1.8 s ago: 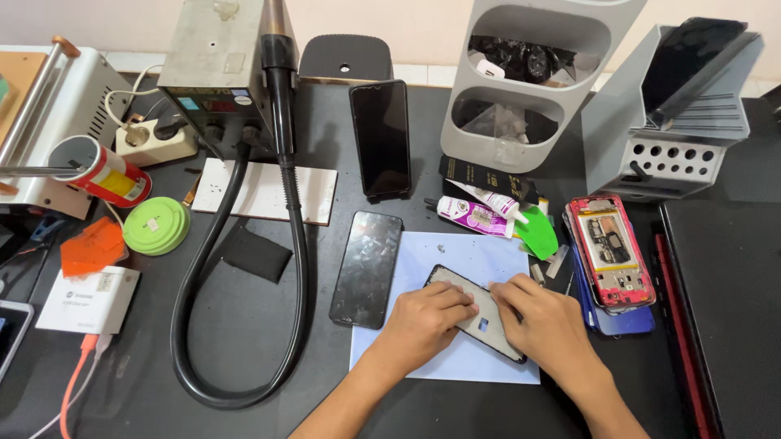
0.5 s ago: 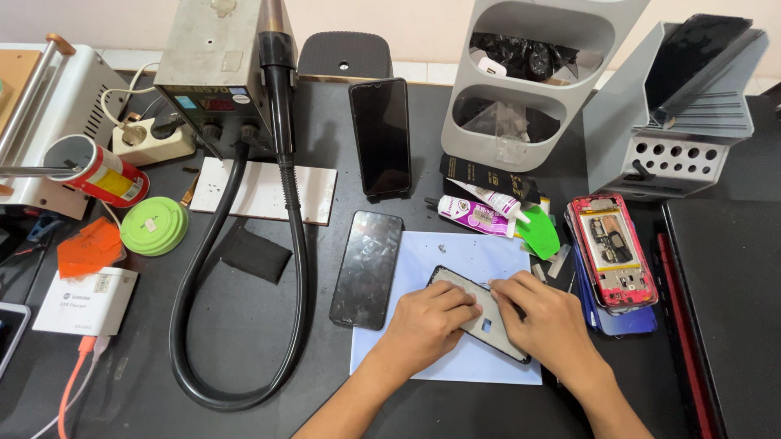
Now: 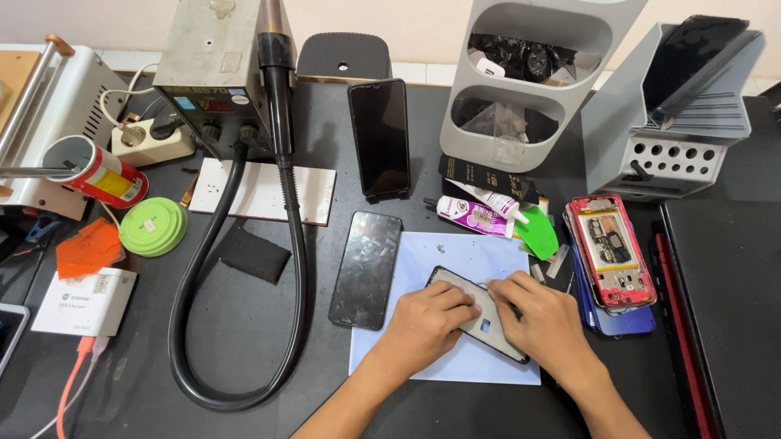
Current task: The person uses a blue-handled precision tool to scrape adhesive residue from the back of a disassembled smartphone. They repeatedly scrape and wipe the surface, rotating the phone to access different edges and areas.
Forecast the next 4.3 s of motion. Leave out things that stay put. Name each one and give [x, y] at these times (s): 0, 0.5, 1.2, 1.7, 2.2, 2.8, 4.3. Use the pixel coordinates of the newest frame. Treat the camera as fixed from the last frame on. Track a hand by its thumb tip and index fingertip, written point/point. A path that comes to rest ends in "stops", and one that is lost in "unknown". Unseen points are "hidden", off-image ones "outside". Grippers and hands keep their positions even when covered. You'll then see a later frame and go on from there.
right hand: [494, 295]/[491, 286] [490, 293]/[487, 285] [477, 290]/[468, 277] [487, 291]/[485, 282] [487, 293]/[484, 284] [483, 296]/[470, 275] [492, 299]/[483, 283]

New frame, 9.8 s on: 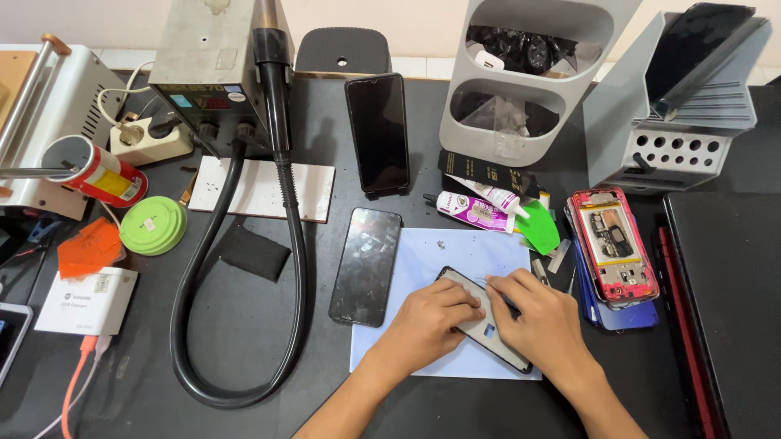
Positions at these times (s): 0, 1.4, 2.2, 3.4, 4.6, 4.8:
curved metal tweezers: [508, 301] [504, 299] [519, 280] [488, 276] stops
left hand: [462, 330]/[477, 316] [459, 330]/[476, 316] [468, 318]/[474, 300] [471, 326]/[478, 305] [471, 327]/[474, 307] [469, 327]/[472, 309]
right hand: [491, 292]/[488, 283] [487, 290]/[486, 284] [502, 278]/[503, 264] [461, 273]/[476, 275] stops

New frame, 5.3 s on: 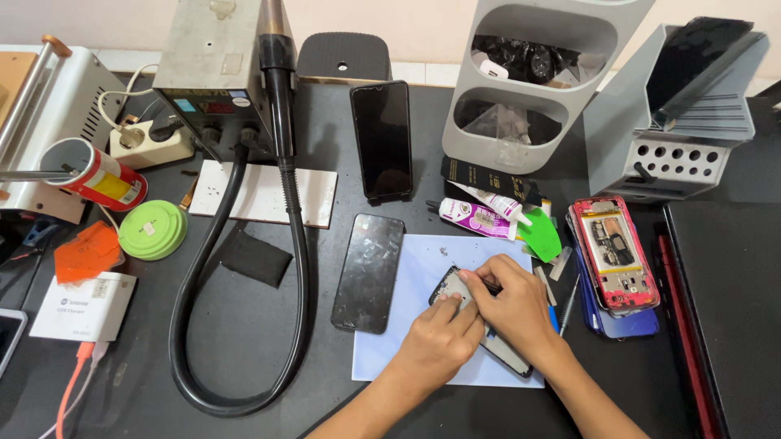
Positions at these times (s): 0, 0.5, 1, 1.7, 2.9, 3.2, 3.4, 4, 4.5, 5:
disassembled smartphone frame with grey plate: [482, 322] [482, 322] [478, 322] [483, 323] [482, 323] [483, 323] [480, 317] [477, 304] stops
curved metal tweezers: [488, 283] [489, 283] [488, 284] [496, 287] [491, 285] [496, 277] [503, 278] [512, 272] [527, 271] [516, 267]
left hand: [469, 333]/[473, 314] [471, 333]/[471, 322] [468, 334]/[468, 321] [475, 334]/[480, 311] [473, 337]/[472, 321] [475, 336]/[478, 313] [469, 328]/[476, 304] [418, 257]/[412, 235] [441, 280]/[435, 251] [444, 282]/[437, 256]
right hand: [464, 276]/[481, 279] [463, 279]/[480, 283] [463, 274]/[483, 281] [471, 279]/[488, 280] [466, 276]/[485, 282] [475, 269]/[488, 274] [481, 276]/[492, 272] [487, 269]/[481, 264] [502, 260]/[512, 250] [491, 266]/[499, 264]

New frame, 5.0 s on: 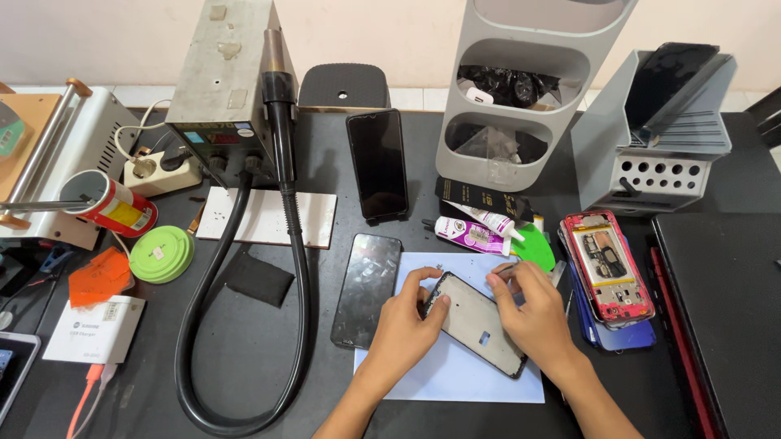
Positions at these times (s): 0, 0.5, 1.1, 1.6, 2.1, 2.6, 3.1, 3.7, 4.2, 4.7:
disassembled smartphone frame with grey plate: [475, 324] [482, 317] [490, 330] [491, 329] [491, 329] [489, 333] [486, 323] [469, 318] [471, 316] [468, 323]
curved metal tweezers: [515, 283] [502, 288] [510, 291] [483, 299] [483, 300] [481, 300] [480, 298] [503, 278] [492, 292] hidden
left hand: [444, 300]/[437, 274] [462, 347]/[455, 303] [444, 322]/[456, 297] [447, 323]/[455, 296] [448, 322]/[456, 296] [446, 327]/[456, 299] [452, 326]/[462, 296] [438, 329]/[450, 302] [440, 328]/[452, 301] [441, 338]/[451, 310]
right hand: [490, 283]/[498, 280] [482, 284]/[490, 280] [493, 288]/[490, 269] [482, 302]/[472, 286] [478, 303]/[468, 287] [479, 305]/[471, 290] [477, 301]/[474, 289] [489, 275]/[491, 261] [472, 286]/[469, 271] [468, 306]/[464, 296]

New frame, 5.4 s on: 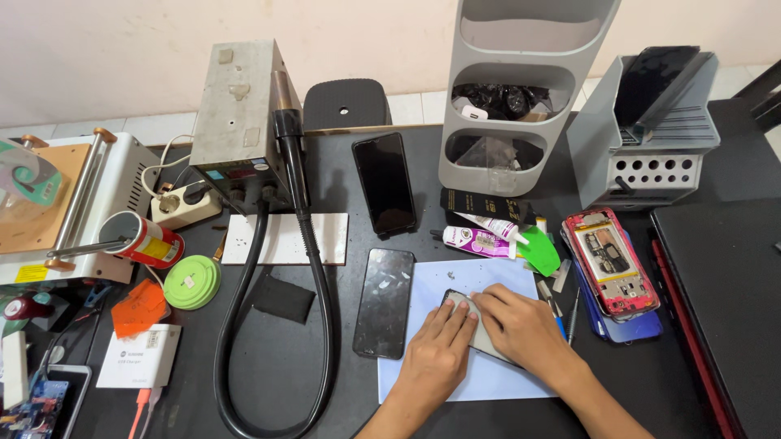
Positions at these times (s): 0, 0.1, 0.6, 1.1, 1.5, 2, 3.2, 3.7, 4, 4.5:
disassembled smartphone frame with grey plate: [486, 329] [486, 329] [489, 333] [494, 341] [473, 323] [452, 319] [444, 312] stops
curved metal tweezers: hidden hidden [483, 296] [472, 284] [504, 261] [502, 274] [539, 279] [535, 277] [535, 277] hidden
blue-handled precision tool: [559, 324] [559, 324] [559, 324] [559, 324] [559, 324] [559, 324] [559, 324] [556, 312] [538, 267] [522, 277]
left hand: [461, 339]/[470, 311] [462, 340]/[471, 312] [460, 339]/[469, 312] [459, 340]/[471, 321] [440, 275]/[455, 255] [446, 267]/[477, 265] [423, 259]/[448, 249] [426, 261]/[450, 250] [427, 260]/[451, 252] [407, 257]/[453, 250]
right hand: [480, 310]/[477, 300] [479, 313]/[476, 300] [473, 297]/[468, 284] [456, 289]/[456, 289] [489, 260]/[484, 268] [487, 274]/[491, 271] [560, 298]/[586, 314] [552, 283]/[552, 281] [553, 253]/[554, 250] [528, 260]/[509, 256]

